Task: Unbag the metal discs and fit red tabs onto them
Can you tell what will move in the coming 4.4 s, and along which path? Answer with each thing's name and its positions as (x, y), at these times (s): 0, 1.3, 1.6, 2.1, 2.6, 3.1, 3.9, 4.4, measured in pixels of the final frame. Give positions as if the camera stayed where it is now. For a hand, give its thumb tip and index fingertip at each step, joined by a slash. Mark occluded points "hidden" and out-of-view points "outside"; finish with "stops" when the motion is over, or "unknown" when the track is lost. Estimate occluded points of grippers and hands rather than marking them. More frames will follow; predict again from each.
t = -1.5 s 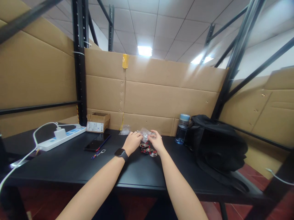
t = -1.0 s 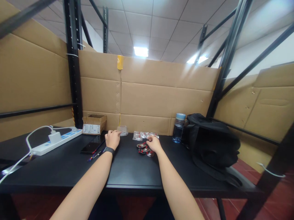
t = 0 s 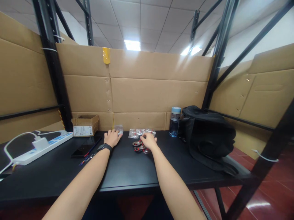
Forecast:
left hand: (122, 134)/(120, 133) (137, 135)/(138, 135) (137, 135)/(138, 133) (138, 143)/(137, 139) (137, 143)/(137, 139) (138, 143)/(137, 139) (137, 136)/(137, 136) (135, 133)/(133, 133)
right hand: (141, 137)/(141, 139) (140, 136)/(140, 132) (141, 135)/(142, 135) (144, 132)/(145, 132) (144, 132)/(145, 132) (144, 132)/(145, 133) (144, 131)/(146, 127) (144, 134)/(145, 131)

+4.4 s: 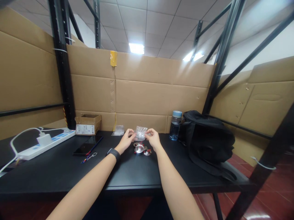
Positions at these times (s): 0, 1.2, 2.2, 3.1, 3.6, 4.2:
small clear plastic bag: (141, 133) (112, 126) (117, 129) stops
small clear plastic bag: hidden hidden (152, 135) (149, 131) (140, 133) (138, 135)
left hand: (137, 134)/(135, 134) (116, 129)/(119, 128) (120, 138)/(120, 133) (133, 134)/(135, 130) (133, 139)/(134, 138) (135, 137)/(134, 135)
right hand: (145, 135)/(147, 132) (143, 135)/(144, 130) (151, 141)/(150, 134) (148, 133)/(148, 130) (143, 131)/(144, 131) (141, 133)/(141, 133)

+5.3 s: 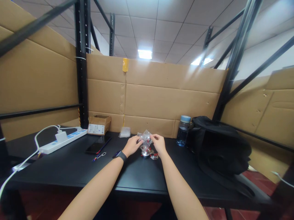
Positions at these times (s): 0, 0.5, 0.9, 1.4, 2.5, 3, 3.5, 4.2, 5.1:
left hand: (143, 141)/(142, 143) (146, 148)/(145, 147) (148, 149)/(147, 141) (149, 143)/(149, 140) (145, 140)/(145, 140) (142, 137)/(142, 136) (143, 137)/(142, 138) (141, 140)/(142, 138) (138, 139)/(139, 136)
right hand: (150, 135)/(149, 137) (152, 134)/(151, 133) (152, 134)/(153, 133) (152, 135)/(153, 132) (148, 139)/(150, 133) (146, 140)/(147, 140) (147, 139)/(147, 140) (150, 138)/(150, 133) (149, 140)/(148, 137)

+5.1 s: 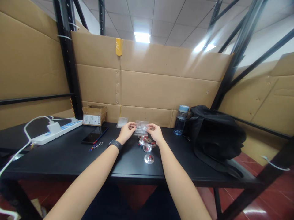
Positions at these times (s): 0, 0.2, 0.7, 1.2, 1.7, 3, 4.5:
small clear plastic bag: (142, 127) (143, 127) (143, 126) (121, 118) (123, 122) stops
shiny metal disc: (149, 159) (149, 159) (149, 159) (149, 159) (149, 159) (145, 154) (146, 148)
left hand: (136, 128)/(136, 125) (134, 131)/(138, 128) (142, 136)/(145, 132) (118, 124)/(122, 121) (122, 129)/(127, 124) (129, 130)/(129, 128) (131, 130)/(131, 131)
right hand: (147, 130)/(146, 127) (149, 130)/(147, 126) (145, 130)/(146, 127) (145, 131)/(144, 128) (146, 135)/(144, 133) (147, 155)/(144, 153) (157, 131)/(157, 127)

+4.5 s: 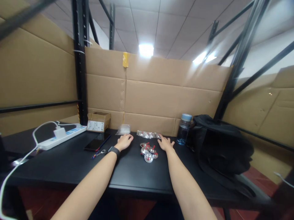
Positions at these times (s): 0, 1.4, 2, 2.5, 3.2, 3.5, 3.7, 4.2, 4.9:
small clear plastic bag: (158, 136) (159, 143) (162, 134) (152, 138) (148, 139) (147, 139) (147, 138) stops
shiny metal disc: hidden hidden (159, 138) (150, 143) (147, 146) (147, 146) (146, 148) (147, 155) (147, 155)
left hand: (132, 136)/(132, 138) (133, 137)/(135, 136) (133, 138)/(135, 137) (133, 137)/(135, 136) (145, 140)/(145, 141) stops
right hand: (159, 139)/(159, 134) (160, 139)/(160, 141) (163, 134)/(165, 131) (154, 136)/(157, 138) (151, 141)/(152, 140) (151, 138)/(151, 138) (151, 138)/(150, 137) (152, 136)/(152, 133) (149, 140)/(149, 141)

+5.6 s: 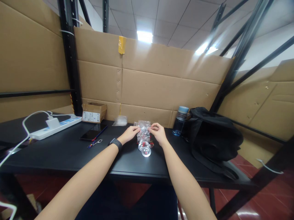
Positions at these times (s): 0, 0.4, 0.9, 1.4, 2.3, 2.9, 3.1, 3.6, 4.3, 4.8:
small clear plastic bag: (144, 129) (144, 128) (143, 129) (145, 128) (144, 127) (144, 126) (144, 126) (133, 121) (122, 120) (123, 120)
left hand: (141, 129)/(140, 134) (142, 130)/(141, 125) (141, 133)/(144, 125) (146, 136)/(145, 124) (141, 131)/(145, 131) (143, 131)/(146, 131) (144, 133)/(147, 132) (133, 128)/(136, 128) (124, 126)/(125, 124) (126, 126)/(128, 125)
right hand: (148, 129)/(150, 127) (147, 132)/(147, 124) (146, 133)/(146, 124) (149, 127)/(149, 123) (149, 126)/(148, 122) (149, 126)/(148, 121) (149, 126)/(148, 121) (150, 125)/(151, 120) (151, 133)/(149, 131) (152, 134)/(147, 128)

